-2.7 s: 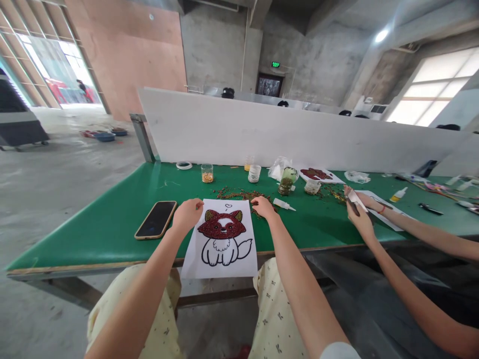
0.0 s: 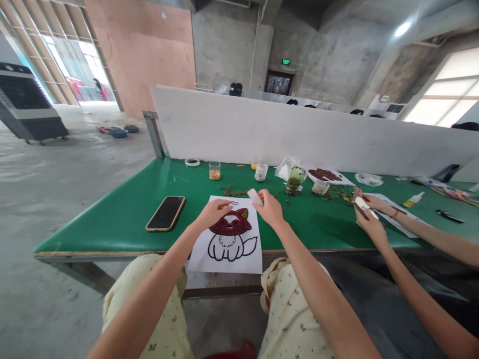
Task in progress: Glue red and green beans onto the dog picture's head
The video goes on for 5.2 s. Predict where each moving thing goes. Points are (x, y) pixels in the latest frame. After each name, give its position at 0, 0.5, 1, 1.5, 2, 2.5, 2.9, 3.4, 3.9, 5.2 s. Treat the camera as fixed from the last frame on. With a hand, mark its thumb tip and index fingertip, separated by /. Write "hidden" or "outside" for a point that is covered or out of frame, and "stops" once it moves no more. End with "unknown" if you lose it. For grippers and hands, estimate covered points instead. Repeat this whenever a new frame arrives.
small white glue bottle with yellow label: (255, 197) (222, 199) (226, 200) (227, 202) (227, 203) (228, 203) (229, 201) (242, 208) (242, 203) (230, 201)
left hand: (230, 207)/(233, 205) (228, 198)/(225, 198) (233, 203)/(232, 201) (228, 206)/(232, 202) (226, 207)/(231, 204) (226, 207)/(230, 205) (229, 205)/(232, 205) (243, 209)/(240, 210) (243, 210)/(242, 207) (236, 207)/(237, 201)
right hand: (254, 204)/(257, 197) (224, 209)/(223, 195) (224, 207)/(221, 197) (224, 207)/(224, 197) (226, 204)/(226, 199) (224, 205)/(225, 197) (225, 205)/(229, 198) (238, 206)/(241, 202) (236, 207)/(240, 199) (229, 202)/(227, 194)

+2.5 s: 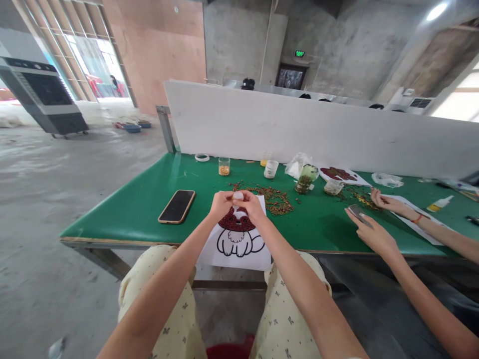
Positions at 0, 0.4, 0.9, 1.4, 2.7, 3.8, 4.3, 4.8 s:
small white glue bottle with yellow label: (238, 198) (239, 197) (248, 204) (249, 198) (240, 196) (237, 198) stops
left hand: (235, 202)/(240, 200) (238, 200)/(241, 200) (253, 205)/(250, 206) (252, 206)/(252, 203) (245, 202)/(246, 197) (242, 203)/(241, 202) stops
right hand: (234, 200)/(234, 193) (234, 200)/(238, 193) (248, 201)/(250, 197) (246, 203)/(250, 195) (239, 198)/(237, 190) (233, 209)/(232, 194) stops

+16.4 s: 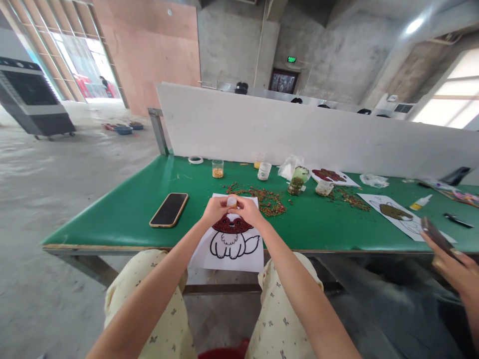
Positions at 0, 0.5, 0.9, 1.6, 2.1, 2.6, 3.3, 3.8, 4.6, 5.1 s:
small white glue bottle with yellow label: (231, 203) (234, 203) (236, 205) (239, 203) (244, 194) (274, 184) (296, 201) stops
left hand: (235, 208)/(236, 207) (237, 208)/(238, 208) (240, 209)/(241, 208) (232, 201)/(241, 195) (234, 205)/(249, 193) (224, 196)/(234, 182) (196, 184)/(201, 183) (189, 191)/(192, 190) (199, 202)/(202, 203) (200, 204)/(204, 205)
right hand: (228, 211)/(224, 198) (231, 212)/(226, 198) (234, 214)/(229, 200) (243, 198)/(239, 195) (243, 196)/(238, 195) (268, 193)/(268, 186) (291, 207)/(294, 200) (297, 203)/(307, 196) (266, 195)/(265, 198) (266, 196)/(264, 199)

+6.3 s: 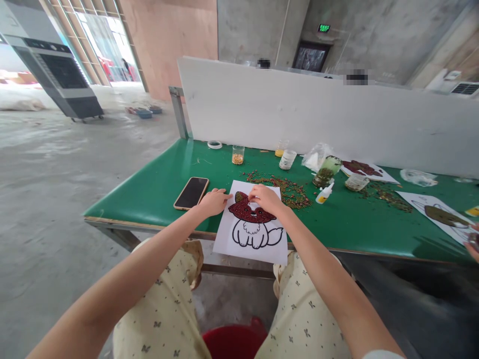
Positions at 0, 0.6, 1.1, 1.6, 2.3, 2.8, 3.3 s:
left hand: (226, 200)/(232, 196) (226, 200)/(233, 195) (226, 200)/(233, 196) (225, 200)/(233, 196) (226, 200)/(233, 196) (225, 200)/(232, 194) (217, 184)/(214, 162)
right hand: (251, 200)/(250, 202) (250, 201)/(249, 203) (251, 202)/(249, 203) (249, 202)/(249, 202) (250, 201)/(248, 202) (297, 171)/(293, 167) (312, 181)/(305, 177)

